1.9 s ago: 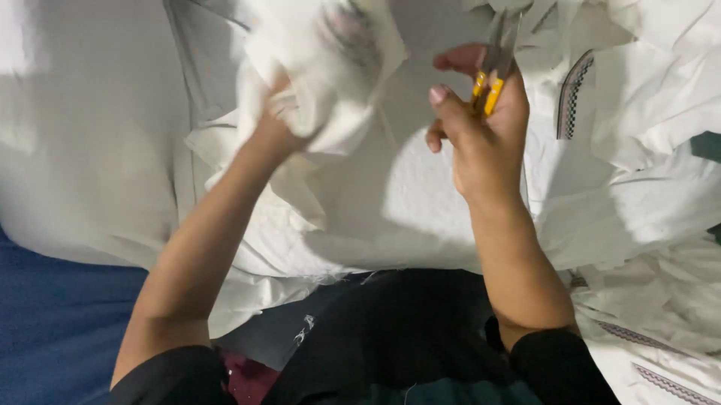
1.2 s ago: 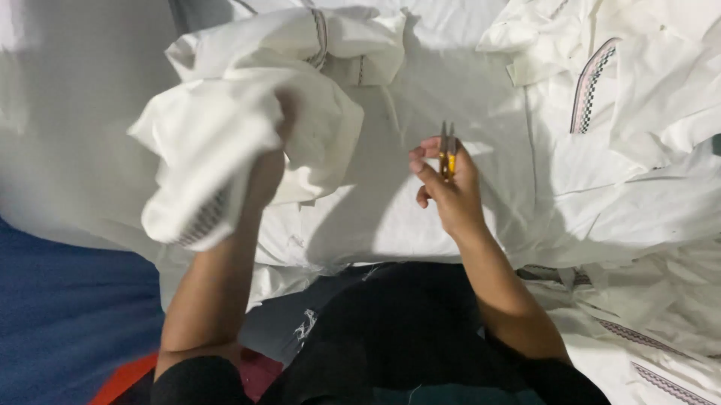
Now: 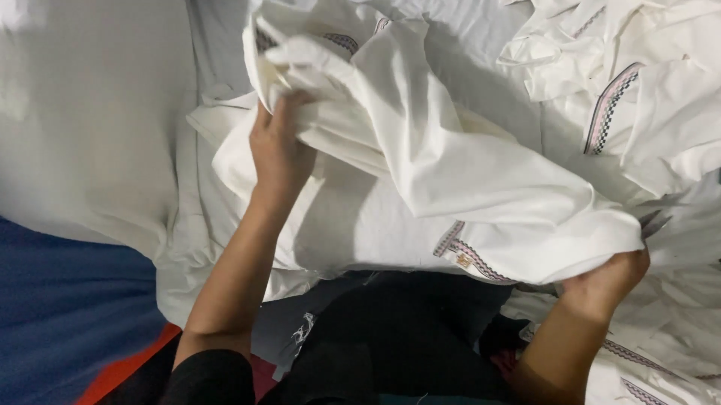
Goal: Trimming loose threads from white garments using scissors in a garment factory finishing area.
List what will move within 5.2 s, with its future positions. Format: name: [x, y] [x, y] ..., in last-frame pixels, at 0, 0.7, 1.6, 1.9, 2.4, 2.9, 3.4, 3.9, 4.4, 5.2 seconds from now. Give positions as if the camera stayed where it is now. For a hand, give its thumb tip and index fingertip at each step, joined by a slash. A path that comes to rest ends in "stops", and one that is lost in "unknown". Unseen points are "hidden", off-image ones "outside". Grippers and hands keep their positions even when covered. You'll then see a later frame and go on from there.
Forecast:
yellow-handled thread snips: [647, 228] [528, 181] [385, 58] [389, 164] [332, 69] [393, 148] [355, 84] [340, 86] [361, 71] [382, 162]
white garment with patterned trim: [417, 152] [386, 134] [359, 136] [355, 129] [361, 139] [356, 130] [371, 136] [365, 132] [357, 126] [366, 128]
left hand: [313, 128]/[308, 104] [283, 165]/[268, 139] [303, 148]/[300, 132] [300, 146]/[297, 133] [293, 149]/[296, 135] [300, 146]/[299, 130] [327, 101]/[315, 86] [322, 102]/[318, 95] [317, 100]/[314, 94] [347, 159]/[345, 141]
right hand: [621, 224]/[630, 207] [509, 166]/[512, 160] [352, 86]/[361, 74] [362, 169]/[362, 166] [337, 80]/[338, 87] [369, 152]/[370, 154] [343, 87]/[340, 85] [331, 93]/[333, 88] [348, 75]/[347, 83] [375, 159]/[381, 151]

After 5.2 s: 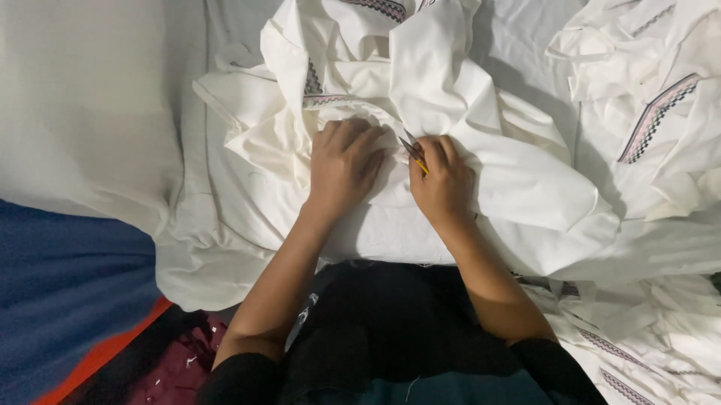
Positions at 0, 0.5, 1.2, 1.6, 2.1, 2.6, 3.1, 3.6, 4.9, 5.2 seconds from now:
yellow-handled thread snips: [417, 156] [440, 182] [442, 133] [451, 156] [455, 158] [405, 187] [431, 221] [411, 182] [414, 219] [413, 214]
left hand: [381, 150]/[382, 131] [386, 151]/[381, 152] [376, 189]/[378, 174] [408, 134]/[400, 115] [373, 241]/[364, 240] [315, 181]/[315, 170] [328, 124]/[326, 119] [316, 210]/[309, 214] [393, 186]/[397, 191] [393, 188]/[398, 193]
right hand: [409, 152]/[418, 145] [420, 170]/[422, 176] [431, 122]/[433, 130] [441, 142]/[438, 151] [440, 144]/[435, 151] [392, 180]/[400, 172] [401, 202]/[406, 206] [405, 175]/[408, 182] [421, 214]/[402, 221] [418, 204]/[403, 220]

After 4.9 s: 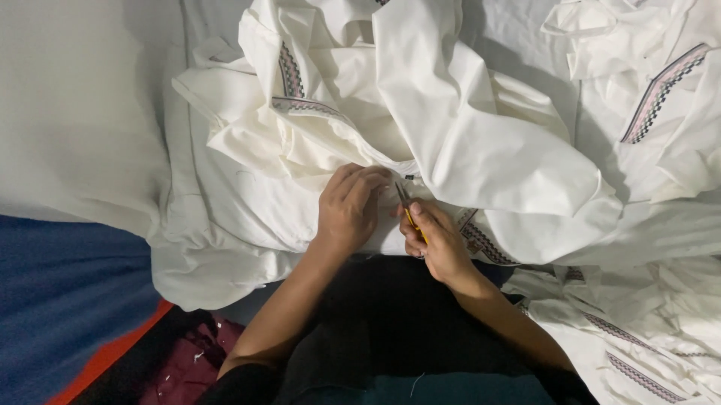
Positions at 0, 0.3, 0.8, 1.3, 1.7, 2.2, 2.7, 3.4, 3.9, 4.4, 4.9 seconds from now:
yellow-handled thread snips: [409, 210] [407, 205] [406, 202] [415, 203] [497, 331] [414, 328] [420, 137] [427, 148] [405, 211] [405, 193] [439, 188]
white garment with patterned trim: [400, 113] [404, 113] [409, 111] [397, 113] [397, 113] [400, 112] [386, 99] [395, 117] [395, 119] [395, 119] [401, 125]
left hand: [384, 178]/[388, 182] [384, 180]/[390, 185] [380, 179]/[389, 187] [386, 234]/[383, 237] [261, 148]/[239, 131] [284, 77]/[261, 58] [292, 113]/[319, 138] [376, 210]/[315, 168] [373, 186]/[343, 153] [376, 191]/[375, 167] [368, 174]/[367, 176]
right hand: [415, 205]/[397, 213] [412, 195]/[397, 212] [411, 196]/[397, 208] [426, 206]/[406, 211] [503, 363]/[451, 337] [351, 336]/[333, 339] [380, 143]/[389, 114] [379, 153]/[390, 146] [358, 205]/[374, 178] [375, 177]/[376, 181] [408, 167]/[407, 174]

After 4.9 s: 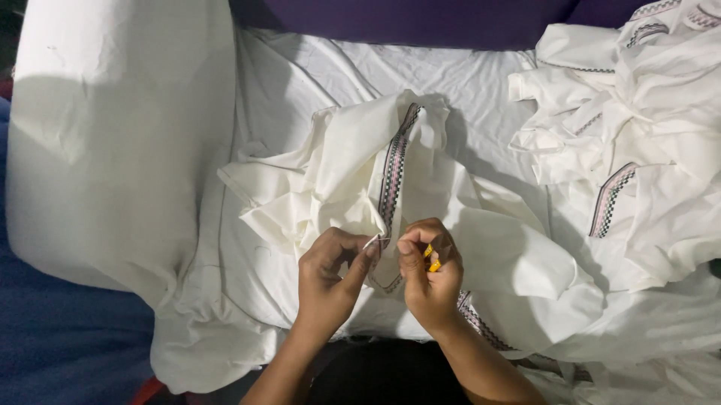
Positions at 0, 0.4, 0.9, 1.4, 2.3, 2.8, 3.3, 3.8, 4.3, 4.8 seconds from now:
yellow-handled thread snips: [431, 258] [400, 243] [396, 249] [395, 246] [392, 245] stops
right hand: [406, 239]/[405, 246] [403, 256]/[394, 234] [396, 260]/[397, 236] [400, 258]/[401, 236] [395, 255]/[398, 231] [395, 251]/[396, 228] [396, 248]/[395, 231] stops

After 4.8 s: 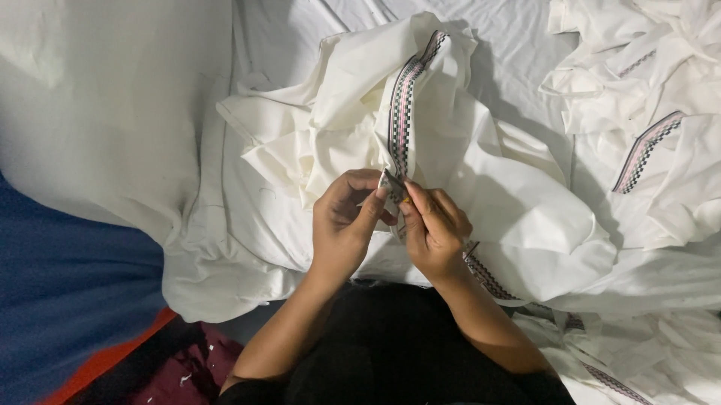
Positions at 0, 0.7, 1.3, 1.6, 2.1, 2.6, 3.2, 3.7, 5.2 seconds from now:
yellow-handled thread snips: [401, 194] [441, 194] [380, 278] [415, 259] [424, 190] [419, 185] [453, 187] [441, 176] [427, 177]
white garment with patterned trim: [406, 149] [411, 146] [416, 155] [416, 153] [417, 158] [418, 157] [420, 156] stops
left hand: [386, 189]/[387, 188] [417, 224]/[413, 223] [408, 150]/[404, 140] [414, 163]/[410, 139] [405, 178]/[405, 154] [406, 178]/[407, 154] [405, 178]/[388, 135] [409, 155]/[405, 161] [404, 162]/[402, 162]
right hand: [405, 199]/[404, 180] [422, 194]/[428, 194] [378, 271]/[377, 267] [401, 269]/[403, 246] [419, 203]/[428, 182] [420, 197]/[426, 180] [442, 181]/[440, 176] [424, 176]/[429, 183] [427, 191]/[435, 172]

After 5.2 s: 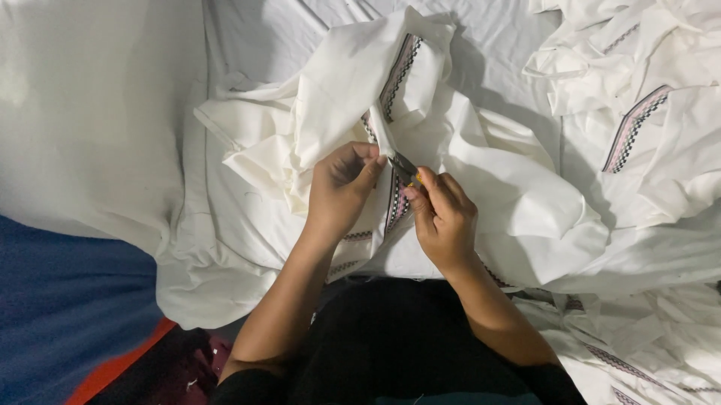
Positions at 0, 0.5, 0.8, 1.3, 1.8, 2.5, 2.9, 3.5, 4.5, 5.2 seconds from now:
yellow-handled thread snips: [408, 172] [407, 172] [406, 172] [406, 171] [412, 187] [428, 177] [467, 216] [380, 251] [378, 183] [441, 148]
white garment with patterned trim: [400, 146] [401, 147] [402, 147] [402, 148] [401, 149] [407, 158] [409, 168] [407, 159] [400, 165] [397, 169]
left hand: [385, 158]/[383, 158] [387, 162]/[386, 161] [385, 162]/[385, 163] [383, 161]/[382, 161] [400, 218]/[393, 215] [409, 233]/[407, 230] [274, 71]/[274, 59] [338, 176]/[337, 142] [340, 205]/[349, 202] [279, 179]/[280, 208]
right hand: [409, 187]/[415, 167] [405, 187]/[414, 165] [405, 188]/[411, 169] [408, 186]/[414, 169] [395, 189]/[396, 191] [403, 189]/[411, 185] [431, 221]/[443, 208] [368, 256]/[368, 240] [354, 178]/[374, 162] [413, 154]/[412, 156]

